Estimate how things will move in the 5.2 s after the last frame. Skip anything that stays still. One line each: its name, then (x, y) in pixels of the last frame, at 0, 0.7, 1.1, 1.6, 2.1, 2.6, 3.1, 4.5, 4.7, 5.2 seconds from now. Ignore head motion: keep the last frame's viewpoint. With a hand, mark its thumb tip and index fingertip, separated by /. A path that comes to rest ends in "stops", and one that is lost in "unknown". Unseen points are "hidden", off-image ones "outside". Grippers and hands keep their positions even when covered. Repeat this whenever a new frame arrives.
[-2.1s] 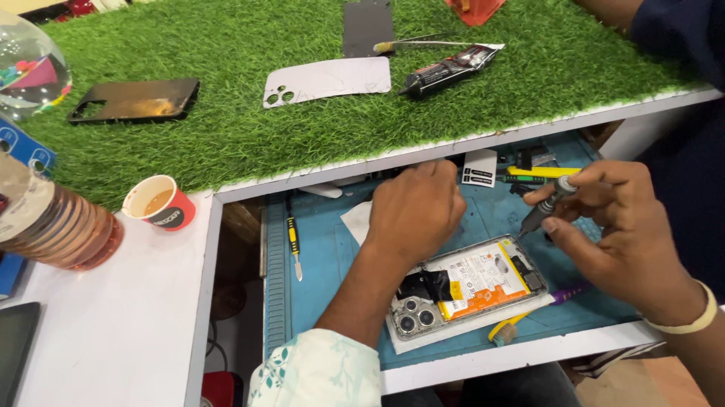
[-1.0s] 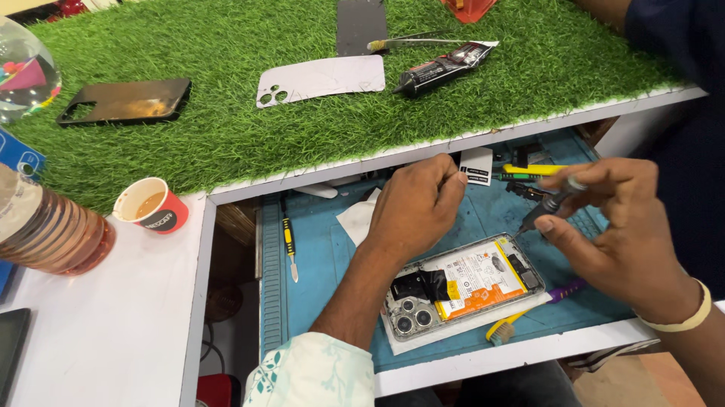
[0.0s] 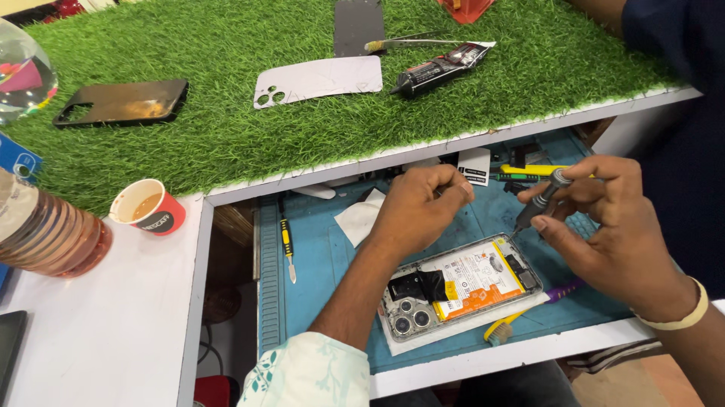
grey precision screwdriver: (539, 202) (593, 189) (588, 198) (589, 200) (590, 202) (599, 209) (586, 233) (565, 235) stops
left hand: (467, 190)/(468, 197) (498, 201)/(500, 219) (499, 199)/(502, 217) (496, 200)/(500, 219) (496, 198)/(499, 217) (508, 221)/(508, 215) (486, 255)/(524, 250) (437, 223)/(445, 217) (441, 225)/(442, 219) (443, 217)/(447, 216)
right hand: (538, 222)/(577, 175) (575, 201)/(582, 194) (571, 215)/(589, 194) (570, 211)/(582, 202) (571, 217)/(604, 189) (575, 223)/(610, 204) (576, 244)/(656, 217) (551, 254)/(601, 209) (559, 253)/(596, 210) (549, 265)/(605, 209)

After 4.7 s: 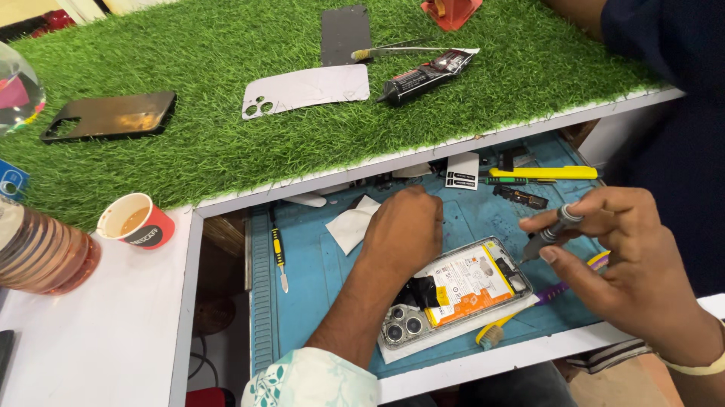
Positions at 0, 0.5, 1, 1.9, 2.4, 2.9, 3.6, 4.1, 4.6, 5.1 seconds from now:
grey precision screwdriver: (546, 235) (550, 239) (551, 240) (534, 221) (536, 228) (537, 222) (535, 194) (560, 200) (554, 203) (552, 204)
left hand: (433, 228)/(434, 222) (435, 220)/(439, 219) (445, 216)/(444, 208) (473, 223)/(461, 215) (477, 213)/(472, 205) (481, 219)/(476, 210) (487, 217)/(482, 207) (486, 213)/(481, 202) (487, 213)/(482, 203) (489, 220)/(484, 210)
right hand: (549, 254)/(582, 210) (539, 265)/(592, 208) (544, 261)/(596, 212) (530, 244)/(572, 196) (524, 246)/(575, 200) (532, 242)/(577, 197) (520, 206)/(592, 171) (554, 207)/(632, 185) (549, 211)/(625, 193) (541, 212)/(622, 190)

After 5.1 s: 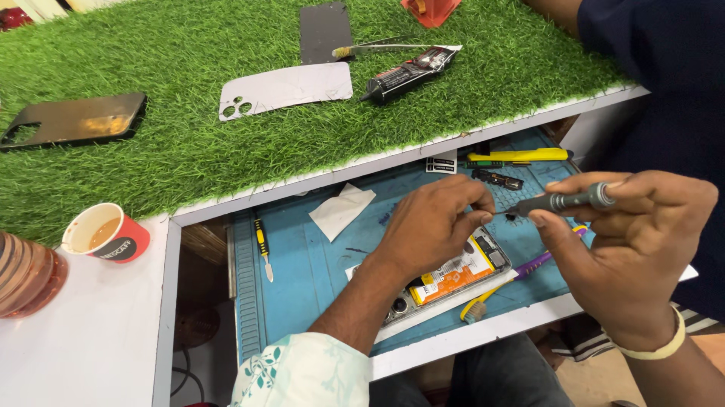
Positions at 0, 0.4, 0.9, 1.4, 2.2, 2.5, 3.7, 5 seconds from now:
grey precision screwdriver: (555, 202) (563, 212) (573, 242) (559, 251) (566, 250) (583, 248) (623, 249) (547, 258)
left hand: (489, 220)/(484, 209) (498, 226)/(491, 216) (479, 255)/(505, 261) (482, 268)/(506, 275) (482, 266)/(506, 266) (491, 264)/(499, 265) (527, 255)/(521, 249) (489, 275)/(506, 274)
right hand: (543, 210)/(626, 187) (550, 222)/(636, 201) (563, 256)/(637, 225) (551, 266)/(613, 230) (562, 262)/(627, 228) (575, 257)/(644, 223) (609, 259)/(622, 230) (545, 280)/(582, 244)

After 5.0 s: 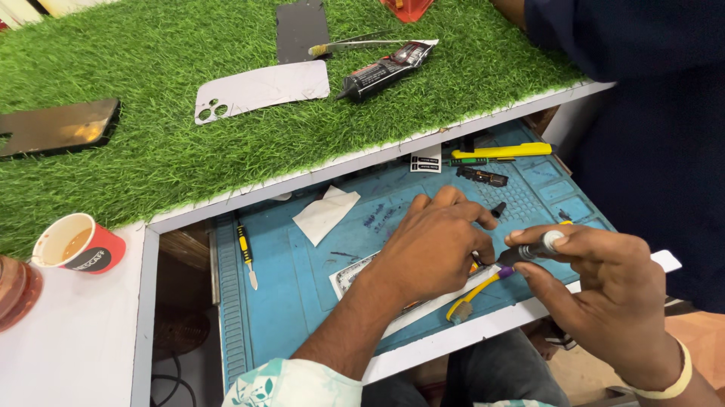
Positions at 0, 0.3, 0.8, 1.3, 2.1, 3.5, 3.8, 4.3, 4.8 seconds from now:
grey precision screwdriver: (526, 251) (520, 250) (520, 247) (522, 247) (524, 239) (515, 237) (516, 236) (524, 228) (523, 232)
left hand: (470, 270)/(488, 269) (465, 268)/(487, 266) (465, 262)/(482, 267) (474, 265)/(483, 264) (399, 201)/(412, 193) (454, 193)/(433, 202) (467, 205)/(446, 222) (464, 218)/(457, 222) (456, 192)/(446, 211)
right hand: (525, 274)/(560, 236) (521, 272)/(551, 238) (522, 267)/(555, 231) (525, 267)/(562, 233) (522, 249)/(566, 209) (520, 255)/(554, 216) (517, 251)/(553, 212) (509, 246)/(561, 200) (514, 251)/(565, 206)

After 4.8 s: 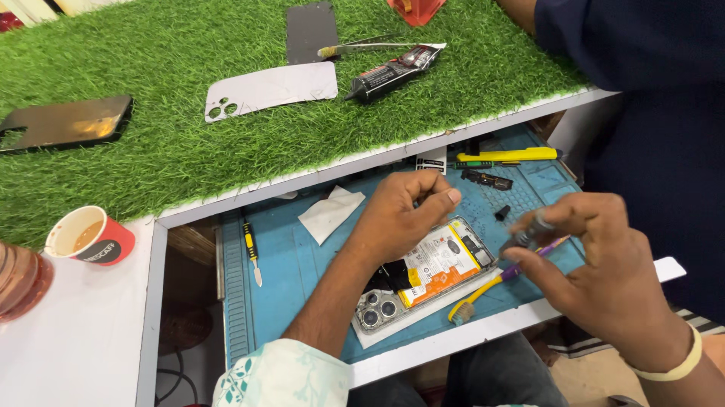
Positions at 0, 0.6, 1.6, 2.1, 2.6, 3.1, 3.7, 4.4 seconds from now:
grey precision screwdriver: (523, 235) (524, 235) (525, 237) (576, 224) (574, 229) (571, 227) (561, 221) (521, 247)
left hand: (458, 195)/(448, 213) (467, 212)/(465, 223) (473, 220)/(469, 226) (480, 220)/(482, 227) (483, 215)/(482, 227) (484, 214)/(486, 220) (480, 240)/(491, 232) (454, 274)/(485, 269)
right hand: (513, 254)/(565, 211) (510, 252)/(565, 208) (519, 257)/(558, 214) (558, 232)/(570, 217) (559, 235)/(575, 234) (553, 230)/(582, 216) (550, 225)/(618, 191) (520, 269)/(556, 228)

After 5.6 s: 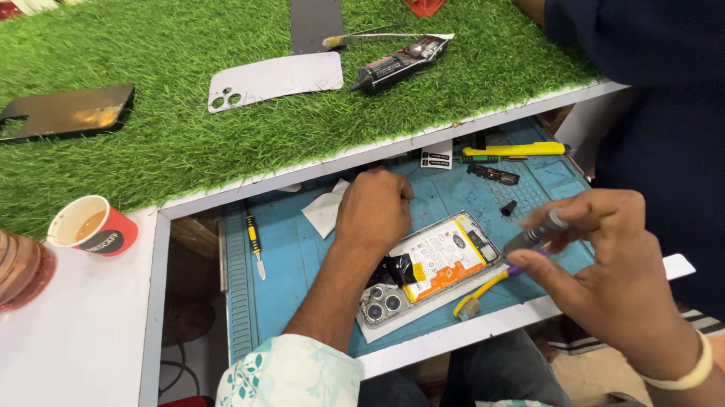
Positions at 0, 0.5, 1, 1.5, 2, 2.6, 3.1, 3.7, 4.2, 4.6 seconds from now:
grey precision screwdriver: (531, 236) (525, 239) (522, 232) (532, 233) (511, 237) (517, 231) (514, 233) (514, 234) (521, 231) (541, 203)
left hand: (399, 201)/(408, 193) (403, 195)/(407, 196) (408, 184)/(398, 184) (425, 193)/(412, 193) (440, 193)/(430, 189) (433, 195)/(430, 193) (434, 199)/(422, 196) (439, 205)/(429, 197) (430, 202)/(440, 196) (454, 214)/(455, 206)
right hand: (520, 253)/(573, 213) (509, 252)/(561, 207) (525, 244)/(567, 211) (515, 244)/(575, 204) (509, 254)/(548, 212) (510, 252)/(558, 206) (512, 253)/(552, 213) (510, 253)/(554, 212) (512, 249)/(568, 209) (529, 221)/(581, 188)

